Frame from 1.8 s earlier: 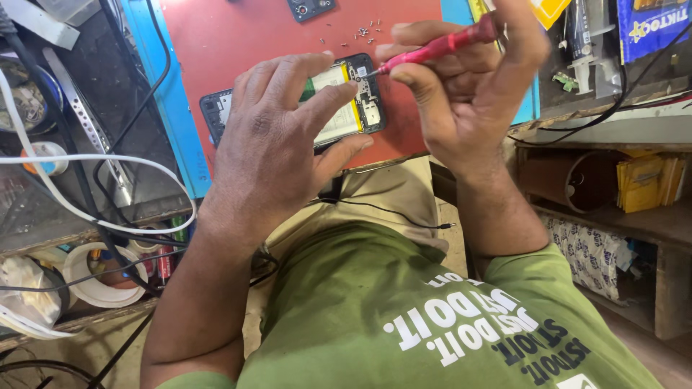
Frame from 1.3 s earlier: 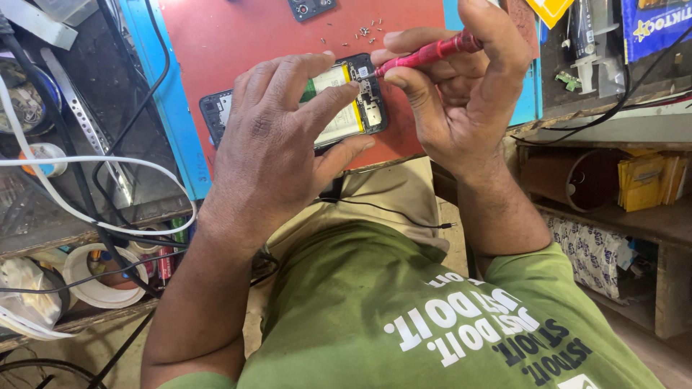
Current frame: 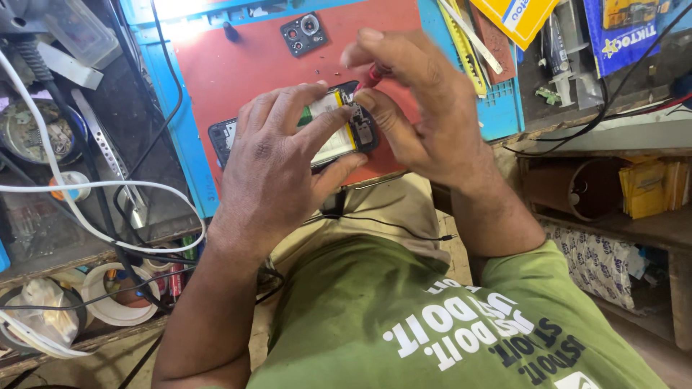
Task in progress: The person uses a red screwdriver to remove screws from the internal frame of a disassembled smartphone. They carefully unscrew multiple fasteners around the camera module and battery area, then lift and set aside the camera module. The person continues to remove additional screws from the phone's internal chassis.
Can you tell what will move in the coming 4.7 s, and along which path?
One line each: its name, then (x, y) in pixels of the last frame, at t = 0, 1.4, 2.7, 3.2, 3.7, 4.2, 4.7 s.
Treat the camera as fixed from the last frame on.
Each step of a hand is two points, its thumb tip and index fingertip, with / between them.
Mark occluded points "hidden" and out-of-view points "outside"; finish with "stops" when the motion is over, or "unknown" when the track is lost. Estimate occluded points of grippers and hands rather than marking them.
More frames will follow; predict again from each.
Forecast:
red screwdriver: (373, 78) (281, 91) (358, 41) (293, 61) (324, 31) (299, 59) (368, 41)
opened black smartphone: (293, 132) (215, 133) (249, 119) (221, 148) (240, 151) (238, 146) (239, 140)
left hand: (361, 161)/(344, 108) (289, 162)/(262, 111) (329, 156)/(304, 88) (307, 182)/(281, 116) (333, 190)/(306, 115) (321, 179)/(293, 108) (321, 177)/(294, 112)
right hand: (365, 94)/(377, 34) (289, 91)/(261, 59) (335, 72)/outside (276, 87)/outside (311, 70)/outside (284, 82)/outside (335, 50)/outside

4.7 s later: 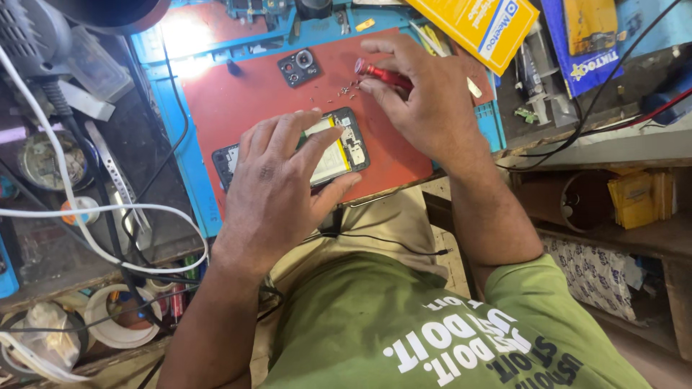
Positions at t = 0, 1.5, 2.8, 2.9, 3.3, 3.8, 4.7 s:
red screwdriver: (387, 77) (342, 153) (403, 121) (403, 123) (397, 135) (402, 140) (383, 105)
opened black smartphone: (291, 153) (264, 145) (306, 140) (309, 140) (322, 158) (314, 164) (288, 161)
left hand: (354, 181)/(333, 131) (323, 169)/(308, 133) (361, 166)/(351, 128) (365, 166)/(354, 129) (378, 182)/(371, 142) (351, 182)/(362, 153) (331, 180)/(336, 146)
right hand: (361, 84)/(371, 43) (346, 145)/(321, 131) (394, 132)/(427, 96) (388, 134)/(422, 99) (382, 142)/(396, 112) (382, 151)/(405, 111) (360, 105)/(381, 73)

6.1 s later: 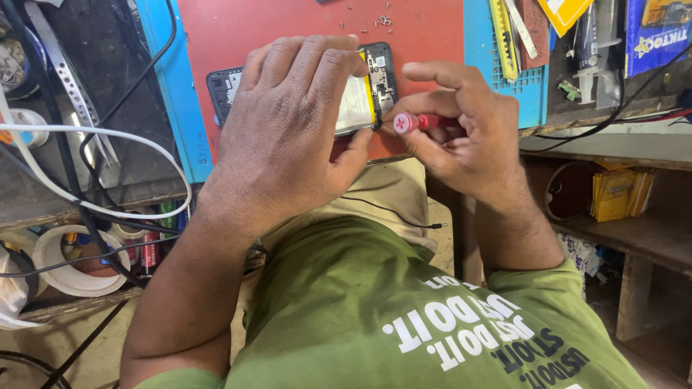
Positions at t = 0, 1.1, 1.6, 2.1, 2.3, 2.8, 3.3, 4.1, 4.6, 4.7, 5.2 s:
red screwdriver: (424, 122) (410, 124) (404, 130) (393, 106) (377, 112) (356, 120) (377, 109) (460, 86) (452, 86) (435, 95) (446, 102)
opened black smartphone: (303, 93) (282, 94) (291, 99) (268, 87) (255, 92) (238, 95) (248, 94) (307, 73) (303, 70) (301, 71) (306, 84)
left hand: (366, 132)/(353, 72) (342, 128)/(333, 79) (351, 135)/(342, 86) (326, 121)/(308, 79) (310, 124)/(293, 84) (300, 128)/(277, 90) (307, 126)/(288, 88) (365, 114)/(351, 65) (363, 112)/(344, 69) (358, 112)/(341, 68) (367, 124)/(346, 85)
right hand: (397, 122)/(417, 64) (388, 117)/(401, 69) (383, 131)/(394, 75) (369, 115)/(385, 64) (359, 116)/(369, 66) (333, 118)/(335, 82) (366, 116)/(367, 91) (425, 97)/(524, 47) (412, 100)/(510, 48) (400, 119)/(481, 68) (419, 118)/(484, 75)

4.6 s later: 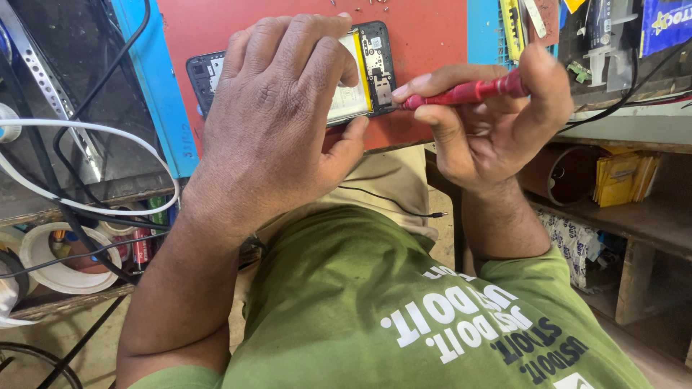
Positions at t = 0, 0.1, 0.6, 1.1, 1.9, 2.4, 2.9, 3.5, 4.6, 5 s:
red screwdriver: (463, 94) (444, 106) (457, 118) (463, 130) (387, 11) hidden hidden (557, 80) (499, 63) (438, 92)
opened black smartphone: (293, 79) (291, 80) (295, 96) (306, 98) (288, 108) (308, 124) (368, 169) (393, 128) (329, 121) (278, 128)
left hand: (361, 123)/(338, 77) (357, 123)/(335, 77) (366, 138)/(341, 97) (377, 142)/(352, 105) (366, 161)/(324, 146) (374, 171)/(334, 165) (430, 206)/(422, 160) (448, 169)/(440, 128) (394, 166)/(368, 134) (351, 174)/(307, 167)
right hand: (417, 108)/(535, 53) (403, 130)/(500, 79) (425, 134)/(505, 91) (428, 144)/(511, 99) (404, 5)/outside unknown

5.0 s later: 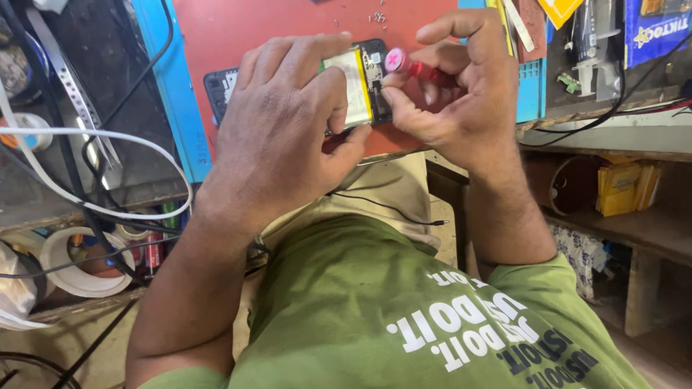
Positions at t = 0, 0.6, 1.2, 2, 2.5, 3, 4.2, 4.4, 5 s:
red screwdriver: (422, 70) (341, 94) (347, 88) (289, 113) (430, 53) (426, 62) (411, 49) (426, 49) (449, 52)
opened black smartphone: (299, 93) (240, 99) (234, 105) (196, 119) (228, 96) (274, 68) (279, 81) (283, 78) (299, 79)
left hand: (355, 133)/(322, 122) (299, 130)/(261, 129) (293, 136)/(255, 134) (252, 143)/(226, 127) (291, 125)/(270, 93) (339, 108)/(336, 58) (346, 124)/(343, 76) (352, 122)/(356, 66) (370, 125)/(373, 66)
right hand: (391, 87)/(435, 38) (336, 94)/(342, 66) (334, 92)/(351, 63) (309, 106)/(285, 92) (397, 70)/(425, 16) (396, 80)/(492, 18) (374, 68)/outside (395, 65)/outside (417, 71)/outside

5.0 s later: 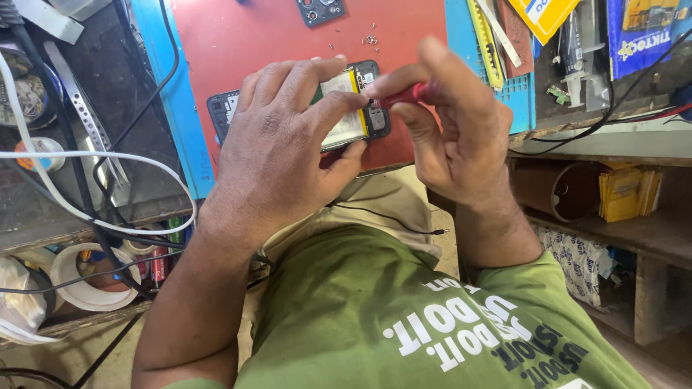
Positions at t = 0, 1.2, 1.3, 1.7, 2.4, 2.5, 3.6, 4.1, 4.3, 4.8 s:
red screwdriver: (411, 94) (390, 18) (376, 28) (360, 42) outside outside (423, 4) (418, 7) outside outside
opened black smartphone: (299, 112) (271, 80) (264, 79) (263, 79) (266, 81) (269, 77) hidden (282, 67) stops
left hand: (357, 147)/(358, 101) (334, 116)/(331, 70) (325, 113)/(323, 68) (324, 113)/(319, 65) (329, 113)/(325, 71) (332, 111)/(328, 67) unknown
right hand: (391, 106)/(429, 47) (365, 24)/outside (359, 38)/outside (354, 48)/(354, 3) (401, 5)/outside (411, 6)/outside (398, 19)/outside (393, 22)/outside (381, 13)/outside outside

